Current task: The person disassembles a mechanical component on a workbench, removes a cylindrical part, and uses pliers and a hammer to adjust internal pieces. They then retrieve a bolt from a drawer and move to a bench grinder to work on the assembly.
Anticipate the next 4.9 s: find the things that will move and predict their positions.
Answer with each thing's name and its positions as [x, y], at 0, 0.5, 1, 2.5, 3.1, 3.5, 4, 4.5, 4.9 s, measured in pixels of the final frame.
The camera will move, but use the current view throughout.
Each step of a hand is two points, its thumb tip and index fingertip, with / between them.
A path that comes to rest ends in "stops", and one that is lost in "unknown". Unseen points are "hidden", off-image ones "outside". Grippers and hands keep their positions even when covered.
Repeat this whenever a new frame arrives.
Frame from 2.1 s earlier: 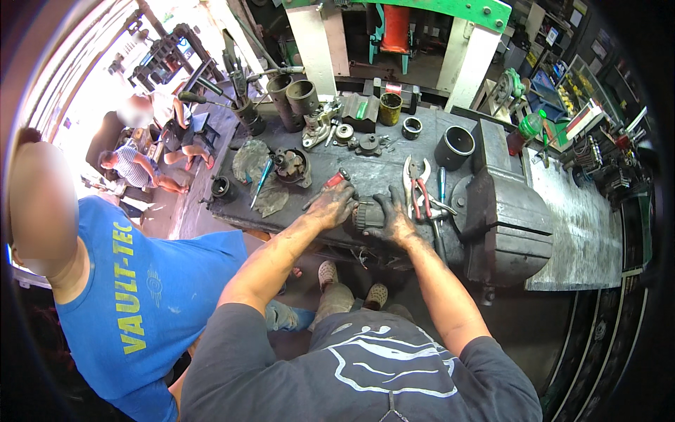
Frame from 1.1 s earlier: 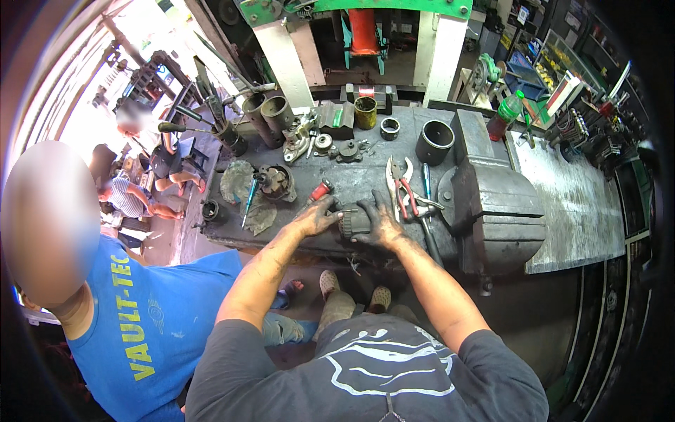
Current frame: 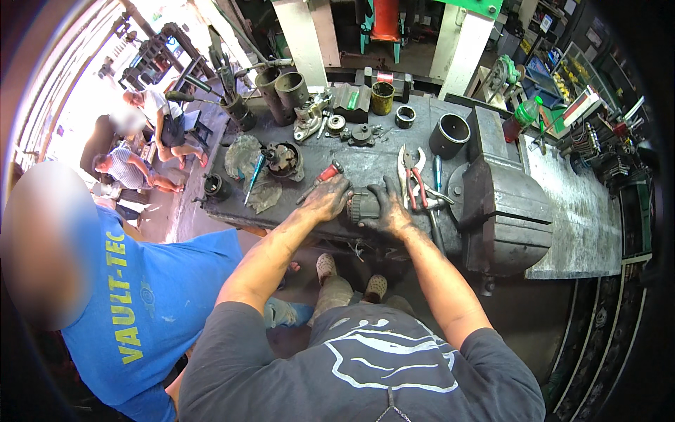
ribbed alternator housing: [365, 206] [365, 207] [364, 206] [371, 203] [387, 201] stops
wide steel pipe sleeve: [449, 136] [449, 136] [449, 136] [449, 136] [449, 136] [450, 136] [435, 131] [331, 210] [345, 203]
left hand: [350, 195]/[346, 185] [350, 195]/[347, 184] [349, 193]/[346, 184] [374, 215]/[366, 206] [392, 228]/[395, 209] [364, 250]/[369, 228] [318, 276]/[312, 258] [294, 184]/[265, 168] [303, 168]/[279, 152]
right hand: [364, 226]/[371, 186] [365, 225]/[371, 185] [363, 225]/[370, 185] [378, 227]/[383, 187] [411, 229]/[428, 198] [436, 146]/[451, 134] [426, 144]/[437, 144] [336, 229]/[334, 212] [343, 223]/[344, 212]

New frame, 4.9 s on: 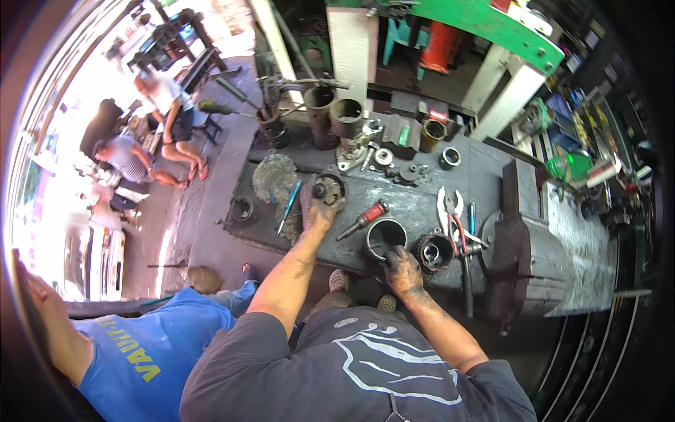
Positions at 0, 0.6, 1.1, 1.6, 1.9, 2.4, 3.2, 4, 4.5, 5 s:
ribbed alternator housing: [435, 251] [435, 251] [435, 251] [430, 251] [435, 267] [444, 317] [462, 339] [471, 303] [446, 253] [410, 230]
alternator rotor with end cover: [327, 191] [345, 220] [387, 235] [394, 235] [394, 235] [394, 235] [394, 235] [394, 235] hidden hidden
left hand: [342, 199]/[316, 179] [356, 232]/[347, 209] [398, 239]/[370, 219] [394, 248]/[357, 213] [343, 240]/[313, 207] [414, 337]/[425, 278] [429, 283]/[461, 285] [368, 198]/[367, 185] [415, 277]/[421, 210] [410, 260]/[403, 208]
right hand: [384, 264]/[387, 254] [438, 308]/[447, 294] [446, 270]/[438, 270] [430, 254]/[429, 262] [440, 274]/[433, 280] [441, 326]/[446, 322] [465, 360]/[462, 296] [488, 315]/[474, 285] [438, 269]/[468, 229] [393, 254]/[448, 209]

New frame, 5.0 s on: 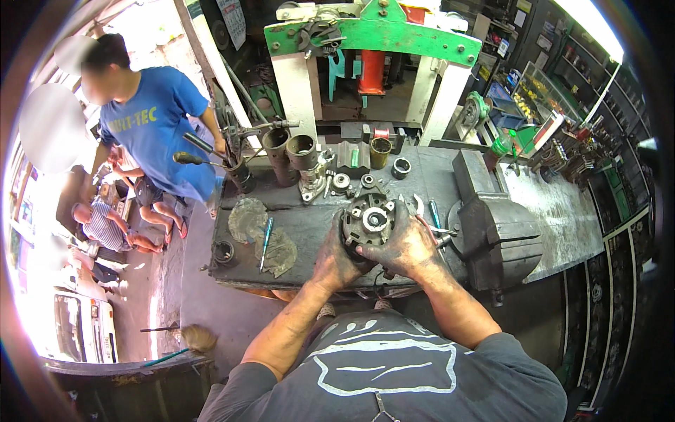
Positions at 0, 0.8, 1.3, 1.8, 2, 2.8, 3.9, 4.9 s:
ribbed alternator housing: [369, 223] [367, 229] [369, 233] [368, 236] [368, 239] [327, 248] [300, 254] [321, 253]
ball-peen hammer: [448, 267] [448, 267] [448, 267] [448, 267] [448, 267] [437, 271] [390, 250] [411, 245]
left hand: [381, 256]/[363, 212] [377, 259]/[363, 219] [372, 262]/[356, 222] [374, 266]/[366, 231] [370, 266]/[360, 232] [333, 277]/[334, 262] [298, 271]/[300, 260] [313, 272]/[316, 263]
right hand: [364, 252]/[403, 204] [361, 254]/[400, 216] [361, 257]/[398, 217] [361, 262]/[398, 219] [378, 256]/[405, 215] [435, 281]/[442, 276] [380, 247]/[377, 253] [401, 253]/[399, 245]

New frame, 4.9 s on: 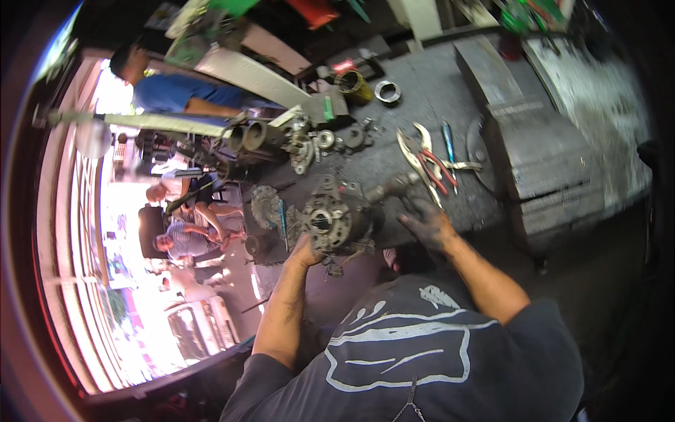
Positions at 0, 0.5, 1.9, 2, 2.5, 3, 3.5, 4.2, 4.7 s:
ribbed alternator housing: [333, 219] [351, 214] [357, 215] [350, 214] [345, 213] [351, 210] [348, 213] [341, 210] [325, 218]
ball-peen hammer: [409, 203] [363, 200] [305, 199] [301, 201] [325, 246] [350, 210] [310, 210] [453, 232] [439, 244]
left hand: [329, 243]/[333, 231] [361, 242]/[347, 197] [365, 240]/[345, 195] [358, 239]/[334, 191] [355, 243]/[336, 196] [362, 237]/[338, 191] [361, 237]/[340, 191] [337, 238]/[324, 201] [338, 250]/[294, 190]
right hand: [398, 216]/[402, 200] [380, 218]/[377, 192] [321, 205]/[324, 188] [312, 213]/[324, 198] [332, 257]/[345, 246] [360, 218]/[377, 205] [320, 206]/[341, 197] [447, 239]/[456, 234] [439, 250]/[441, 244]

